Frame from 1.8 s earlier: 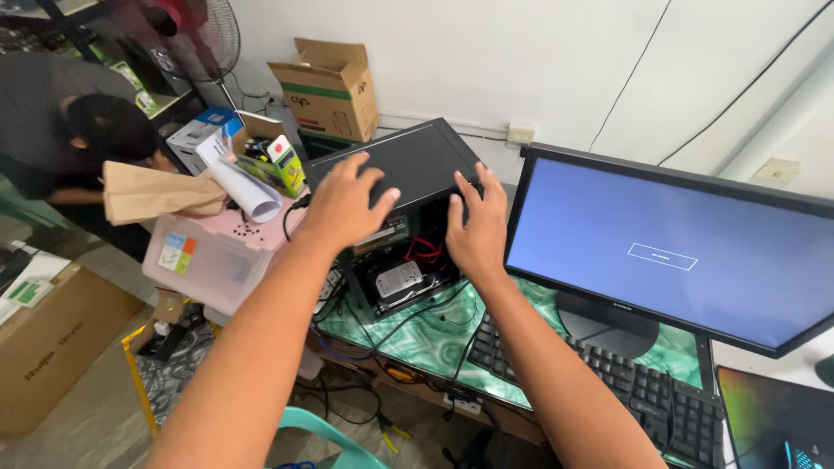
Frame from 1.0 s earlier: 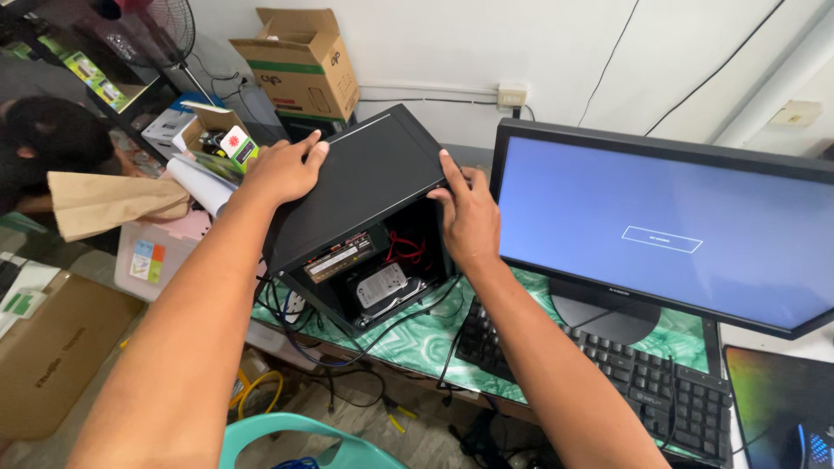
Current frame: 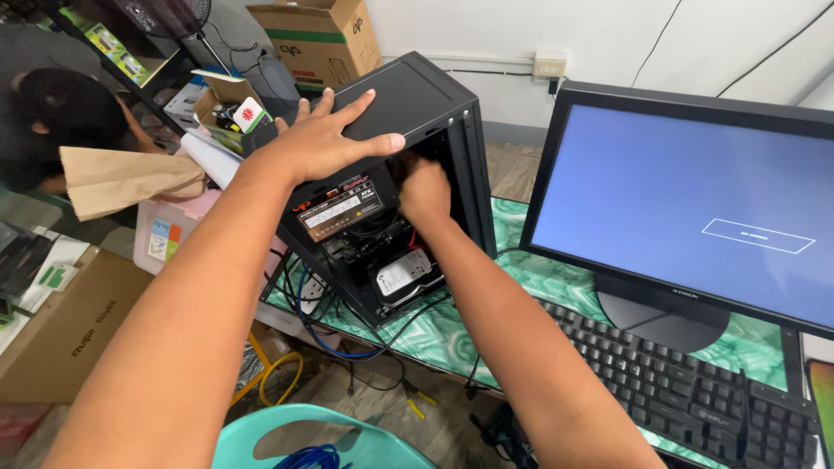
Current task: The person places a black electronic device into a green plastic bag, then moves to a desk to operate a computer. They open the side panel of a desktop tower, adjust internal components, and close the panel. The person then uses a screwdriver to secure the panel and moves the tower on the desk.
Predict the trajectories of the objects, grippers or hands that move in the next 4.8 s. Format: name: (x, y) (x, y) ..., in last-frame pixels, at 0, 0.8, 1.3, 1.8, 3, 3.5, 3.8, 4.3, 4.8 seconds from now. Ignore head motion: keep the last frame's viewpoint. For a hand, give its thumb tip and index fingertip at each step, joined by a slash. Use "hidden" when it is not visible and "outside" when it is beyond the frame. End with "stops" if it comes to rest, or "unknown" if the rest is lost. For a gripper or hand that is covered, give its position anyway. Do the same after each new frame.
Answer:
black and gold RAM stick: hidden hidden hidden hidden hidden hidden hidden (433, 262) (478, 352)
left hand: (398, 151)/(369, 93) (392, 145)/(371, 90) (389, 140)/(369, 88) (383, 131)/(363, 85) (379, 130)/(360, 84) (383, 132)/(363, 84) (390, 144)/(367, 87) (413, 182)/(384, 112) (418, 189)/(388, 130)
right hand: (403, 171)/(402, 161) (396, 145)/(392, 128) (395, 149)/(391, 124) (406, 234)/(407, 217) (408, 222)/(408, 217) (403, 210)/(410, 196) (405, 209)/(410, 201) (429, 287)/(438, 288) (479, 382)/(490, 373)

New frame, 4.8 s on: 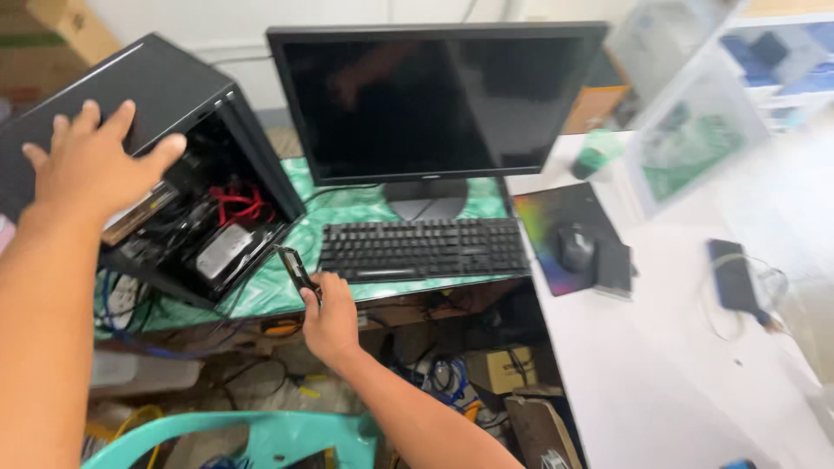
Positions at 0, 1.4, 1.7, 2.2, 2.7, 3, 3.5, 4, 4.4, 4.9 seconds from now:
open black computer tower with red cables: (156, 176) hidden hidden (308, 319) stops
black and gold RAM stick: (297, 271) outside outside outside outside outside outside outside outside outside
left hand: (181, 148)/(125, 101) outside outside outside outside/(825, 377) outside/(830, 362) outside outside outside (789, 387)/(787, 348)
right hand: (307, 293)/(313, 283) outside outside outside outside outside outside outside outside outside

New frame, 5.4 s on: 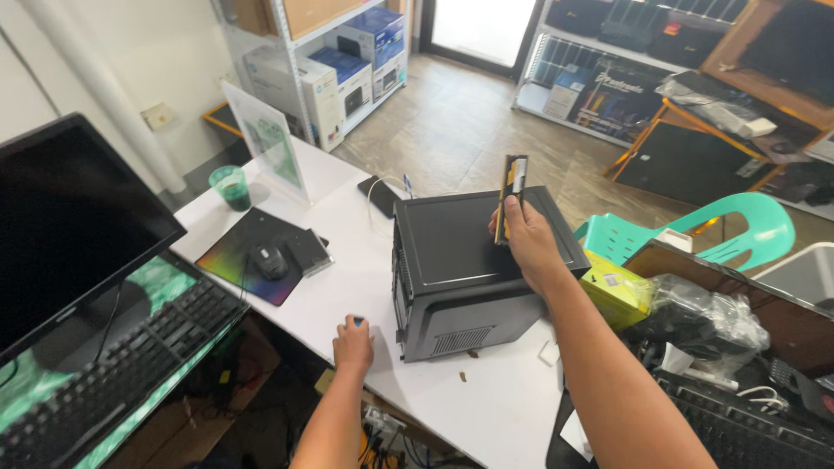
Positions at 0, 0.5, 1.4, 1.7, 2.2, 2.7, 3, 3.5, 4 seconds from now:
black and gold RAM stick: (511, 198) (514, 206) (539, 209) (546, 206) (612, 258) (573, 239) (581, 234) (615, 256) (548, 333)
black computer tower with silver-trimmed top: (480, 271) (480, 271) (480, 271) (480, 271) (461, 269) (456, 279) (468, 293) stops
small blue and black device: (357, 320) (433, 394) (607, 371) stops
black side panel with red fan: (472, 323) (472, 323) (472, 323) (472, 323) (462, 314) (482, 332) (526, 332) stops
left hand: (372, 340)/(367, 329) (440, 403)/(428, 388) (595, 370)/(596, 347) (543, 375)/(536, 372) (427, 228)/(397, 200) (414, 268)/(394, 243) (495, 360)/(493, 340) outside/(579, 418) (535, 350)/(541, 332)
right hand: (511, 199)/(496, 218) (512, 201)/(502, 228) (496, 207)/(479, 228) (519, 193)/(498, 215) (604, 251)/(579, 255) (565, 225)/(545, 240) (572, 223)/(554, 239) (606, 248)/(585, 259) (539, 326)/(536, 324)

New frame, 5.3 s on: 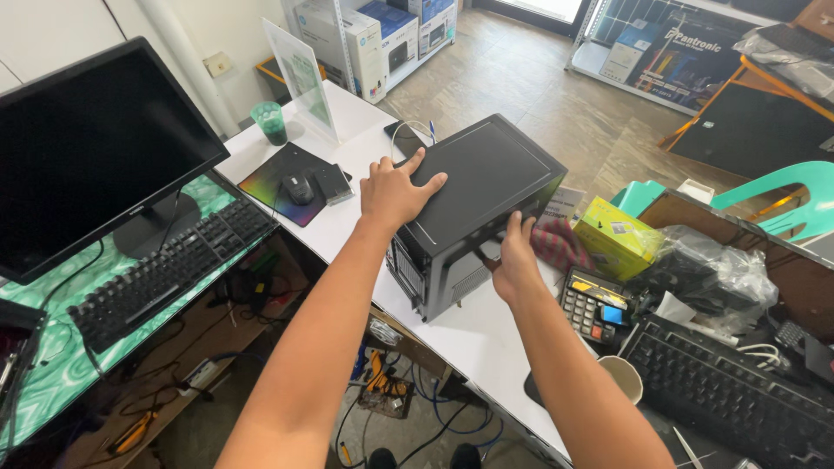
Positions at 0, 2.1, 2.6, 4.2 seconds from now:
black computer tower with silver-trimmed top: (472, 211) (419, 236) (437, 214) (423, 233)
black side panel with red fan: (480, 261) (423, 278) (435, 273) (436, 268)
left hand: (445, 180)/(421, 153) (465, 172)/(399, 137) (459, 185)/(400, 152) (443, 187)/(403, 155)
right hand: (520, 216)/(527, 219) (493, 216)/(485, 219) (491, 215)/(489, 222) (483, 228)/(476, 233)

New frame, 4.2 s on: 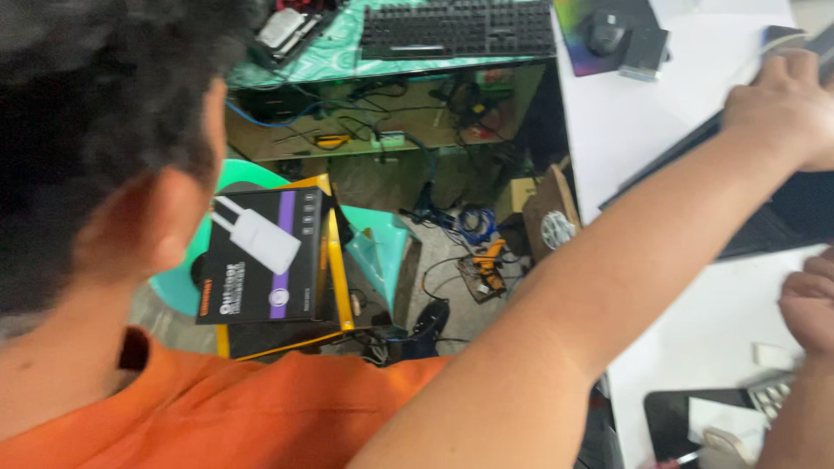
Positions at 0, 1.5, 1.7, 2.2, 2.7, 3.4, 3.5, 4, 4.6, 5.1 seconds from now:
black computer tower with silver-trimmed top: (769, 176) outside outside outside outside outside outside outside outside outside
left hand: outside/(833, 64) outside outside outside outside outside outside outside outside (824, 215)/outside
right hand: outside/(828, 236) outside outside (809, 247)/(818, 246) (682, 315)/(687, 319) (656, 270)/(635, 270) (655, 272)/(638, 271) (653, 268)/(641, 272) (633, 265)/(634, 259) (628, 259)/(635, 257)

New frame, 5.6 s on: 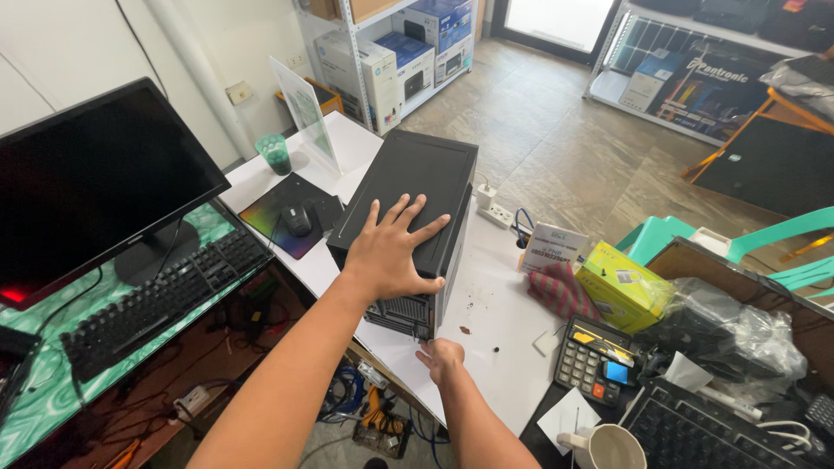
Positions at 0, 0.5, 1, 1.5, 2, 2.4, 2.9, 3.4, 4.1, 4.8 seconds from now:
black computer tower with silver-trimmed top: (407, 232) (407, 227) (405, 220) (404, 217) (397, 217) (393, 214) (391, 214) (390, 215) (391, 219) (378, 210)
black side panel with red fan: hidden hidden hidden hidden hidden hidden hidden hidden (434, 275) (452, 321)
left hand: (440, 286)/(447, 215) (436, 286)/(442, 217) (432, 288)/(447, 217) (426, 288)/(449, 216) (416, 283)/(442, 217) (409, 280)/(438, 213) (402, 282)/(433, 215) (410, 280)/(424, 208) (415, 230)/(408, 186) (378, 211)/(386, 183)
right hand: (429, 345)/(432, 339) (422, 345)/(434, 343) (432, 348)/(437, 345) (434, 347)/(441, 343) (431, 340)/(433, 339) (417, 340)/(422, 339) (521, 362)/(525, 361) (517, 332)/(525, 324) (474, 203)/(485, 197) (501, 310)/(524, 301)

